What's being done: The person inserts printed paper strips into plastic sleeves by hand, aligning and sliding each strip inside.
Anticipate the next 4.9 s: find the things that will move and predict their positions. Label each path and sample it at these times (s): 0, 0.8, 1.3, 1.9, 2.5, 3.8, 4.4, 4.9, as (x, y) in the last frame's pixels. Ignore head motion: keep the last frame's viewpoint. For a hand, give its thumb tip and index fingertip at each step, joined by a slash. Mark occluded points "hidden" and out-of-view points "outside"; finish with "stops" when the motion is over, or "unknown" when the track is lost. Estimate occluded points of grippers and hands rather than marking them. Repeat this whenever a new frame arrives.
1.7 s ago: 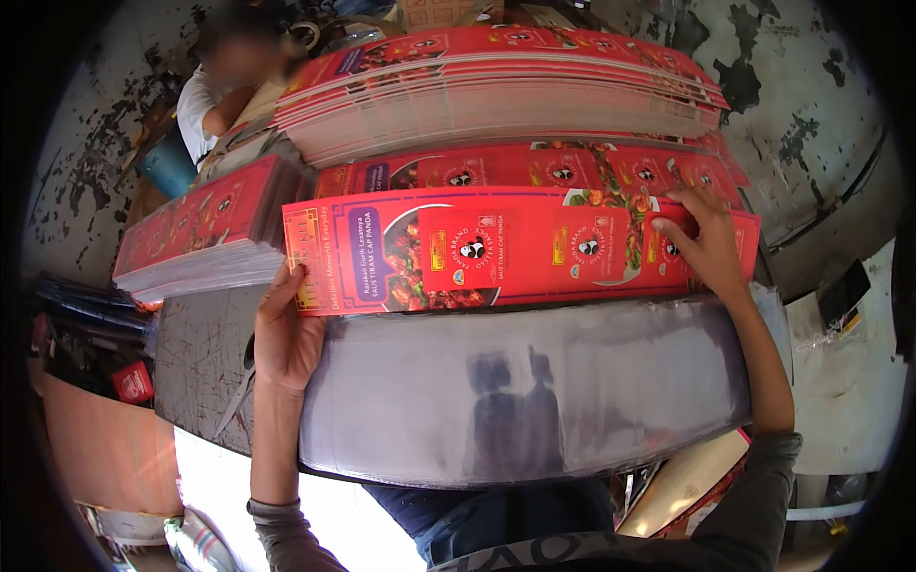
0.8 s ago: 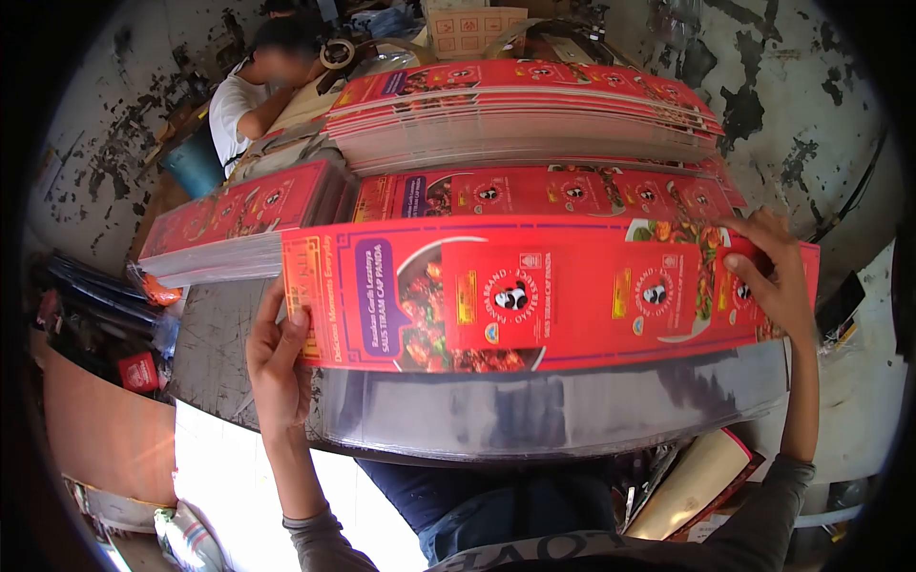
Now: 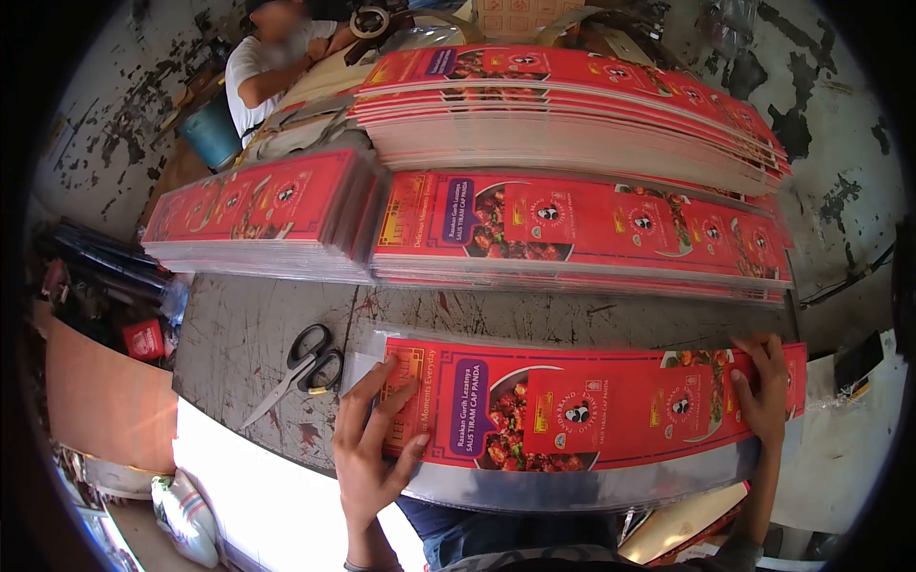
red printed paper strip: (623, 409) (626, 411) (621, 413) (620, 424) (607, 440) (416, 383) (421, 385) (423, 391)
sleeved red strip with string loop: (777, 217) (777, 217) (787, 215) (838, 197) (745, 219) (686, 406) (555, 405) (545, 410)
left hand: (433, 435)/(410, 389) (413, 425)/(419, 406) (406, 423)/(423, 403) (360, 421)/(358, 375) (414, 537)/(409, 467) (443, 499)/(439, 481) (440, 509)/(446, 480) (439, 514)/(411, 498)
right hand: (733, 375)/(740, 344) (797, 253)/(799, 242) (799, 212)/(800, 219) (885, 317)/(881, 312) (846, 365)/(838, 343) (783, 345)/(797, 296) (574, 460)/(538, 412) (569, 443)/(556, 378)

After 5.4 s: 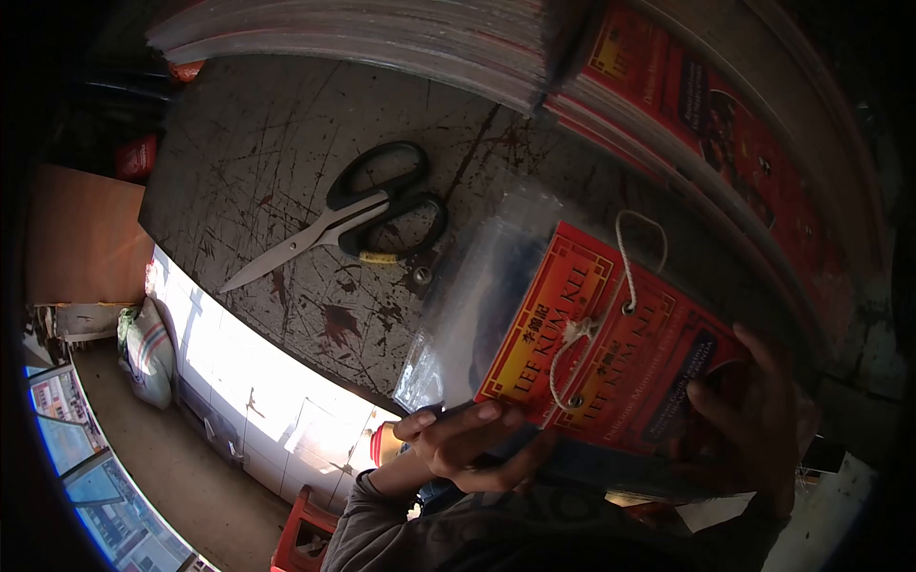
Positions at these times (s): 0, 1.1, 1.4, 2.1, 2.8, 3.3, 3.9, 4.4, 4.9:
red printed paper strip: (551, 303) (549, 304) (551, 305) (547, 314) (547, 314) (533, 311) (483, 344) (507, 320) (526, 300)
sleeved red strip with string loop: (701, 389) (700, 387) (700, 388) (700, 388) (700, 388) (711, 388) (713, 401) (712, 400) (707, 412)
left hand: (539, 473)/(549, 443) (526, 492)/(544, 439) (533, 486)/(545, 439) (532, 492)/(544, 440) (533, 491)/(545, 440) (527, 481)/(537, 446) (506, 477)/(514, 451) (503, 473)/(516, 449) (512, 447)/(466, 439)

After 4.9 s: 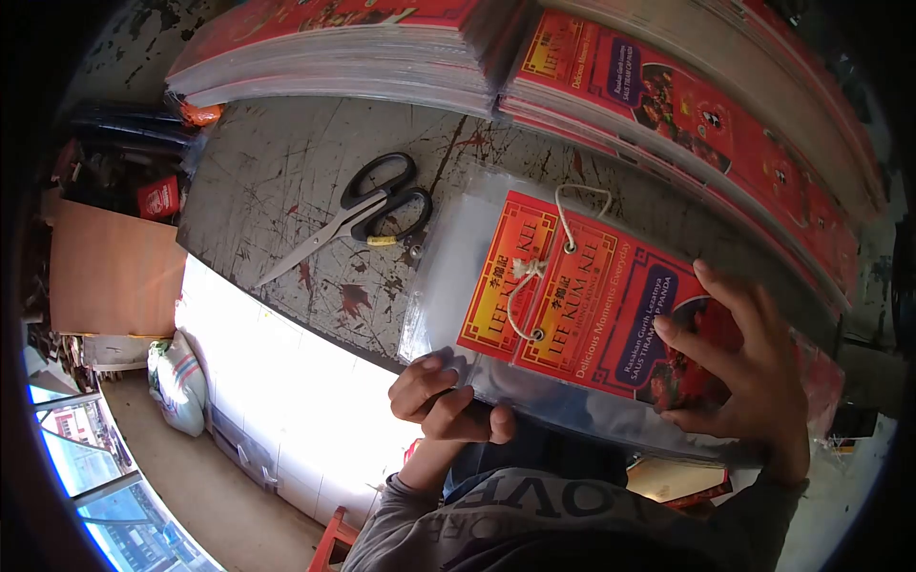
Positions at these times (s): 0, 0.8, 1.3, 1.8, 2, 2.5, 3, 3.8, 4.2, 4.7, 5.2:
red printed paper strip: (505, 265) (499, 268) (497, 274) (665, 380) (708, 351) (727, 356) (681, 383) (720, 352) stops
sleeved red strip with string loop: (694, 350) (704, 350) (721, 354) (756, 328) (799, 280) (831, 274) (795, 358) (859, 276) (844, 284) (836, 293) (823, 287)
left hand: (508, 403)/(463, 393) (500, 400)/(496, 359) (500, 413)/(476, 347) (503, 411)/(486, 348) (497, 414)/(472, 350) (506, 410)/(485, 351) (497, 423)/(473, 350) (495, 406)/(474, 343) stops
right hand: (679, 410)/(668, 329) (683, 417)/(671, 334) (682, 412)/(678, 331) (709, 364)/(713, 282) (764, 341)/(781, 230) (786, 304)/(815, 210) (720, 372)/(728, 281) (833, 210)/(807, 178) (817, 222)/(787, 195) (833, 268)/(832, 199) (831, 262)/(825, 220)

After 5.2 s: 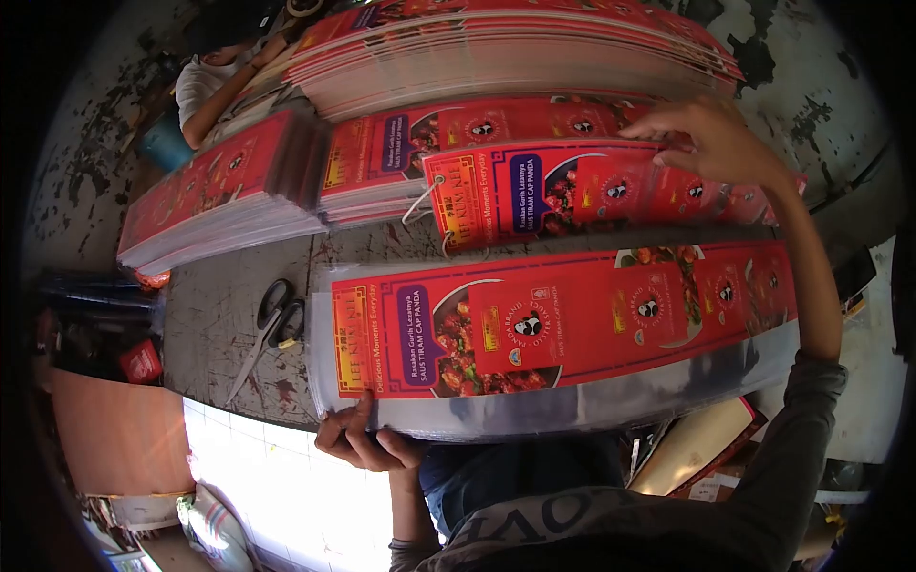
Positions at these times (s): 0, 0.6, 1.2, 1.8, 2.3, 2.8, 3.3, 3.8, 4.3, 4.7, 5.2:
red printed paper strip: (587, 317) (587, 317) (587, 317) (583, 318) (582, 320) (586, 324) (586, 327) (586, 319) (543, 201) (424, 188) (424, 163)
sleeved red strip with string loop: (651, 190) (649, 196) (679, 170) (818, 106) (769, 177) (772, 196) (760, 168) (769, 182) stops
clear plastic sleeve: (580, 406) (580, 406) (580, 406) (580, 406) (580, 406) (580, 406) (580, 406) (580, 406) (580, 406) (580, 406) (548, 347)
left hand: (381, 433)/(361, 394) (384, 433)/(366, 397) (383, 430)/(363, 395) (381, 428)/(362, 396) (380, 433)/(360, 398) (380, 441)/(365, 407) (385, 437)/(366, 407) (367, 430)/(344, 400) (396, 352)/(369, 306) (406, 355)/(366, 298) (382, 342)/(368, 323)
right hand: (666, 161)/(630, 131) (693, 192)/(691, 155) (718, 169)/(716, 137) (834, 86)/(839, 88) (755, 92)/(754, 95) (782, 199)/(779, 187) (761, 149)/(764, 132) (686, 311)/(682, 245) (670, 204)/(696, 171) (548, 131)/(561, 88) (517, 125)/(547, 92)

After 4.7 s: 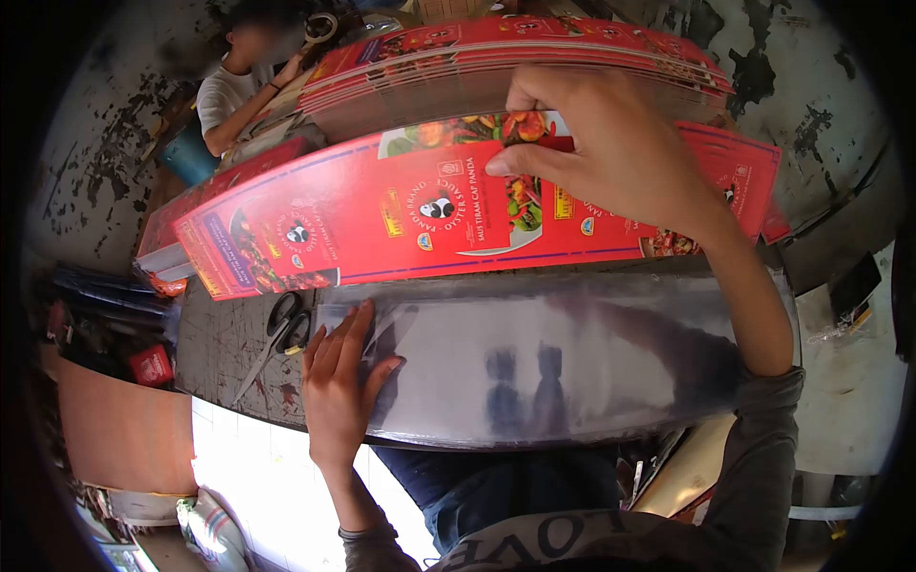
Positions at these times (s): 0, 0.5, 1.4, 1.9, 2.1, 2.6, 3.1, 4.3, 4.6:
red printed paper strip: (408, 212) (411, 190) (329, 232) (331, 140) (281, 168) (509, 254) (608, 264) (620, 261) (623, 262)
clear plastic sleeve: (551, 365) (536, 334) (527, 362) (541, 346) (542, 352) (521, 350) (527, 331) (473, 338) (475, 332)
left hand: (398, 363)/(364, 309) (376, 349)/(363, 331) (372, 347)/(360, 342) (358, 357)/(380, 344) (357, 355)/(377, 344) (361, 331)/(354, 322) (355, 329)/(359, 311) (354, 318)/(335, 286) (355, 318)/(335, 288)
right hand: (514, 158)/(529, 118) (492, 154)/(520, 122) (419, 189)/(440, 169) (428, 96)/(456, 97) (357, 121)/(392, 119) (625, 216)/(646, 218) (684, 228)/(705, 219) (687, 236)/(716, 229) (684, 238)/(711, 228)

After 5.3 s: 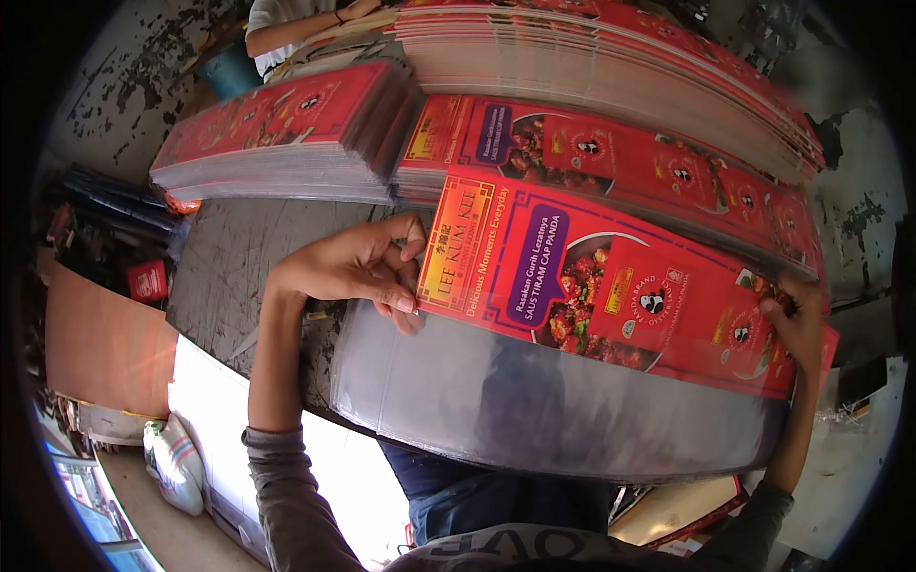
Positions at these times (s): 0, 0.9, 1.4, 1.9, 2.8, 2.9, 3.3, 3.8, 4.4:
red printed paper strip: (694, 315) (682, 342) (680, 349) (681, 359) (643, 322) (645, 322) (643, 336) (636, 354) (637, 355)
clear plastic sleeve: (587, 360) (617, 359) (631, 364) (645, 364) (640, 337) (641, 337) (641, 343) (636, 358) (636, 359)
left hand: (416, 301)/(396, 258) (411, 307)/(447, 216) (411, 303)/(442, 220) (409, 292)/(434, 236) (434, 268)/(434, 225) (427, 267)/(429, 226) (419, 256)/(423, 223) (432, 266)/(434, 236) (441, 282)/(434, 239)
right hand: (759, 302)/(780, 301) (734, 332)/(764, 323) (734, 327)/(765, 324) (748, 349)/(764, 324) (799, 342)/(815, 307) (801, 341)/(814, 309) (809, 337)/(817, 318) (808, 333)/(816, 333) (806, 337)/(813, 341)

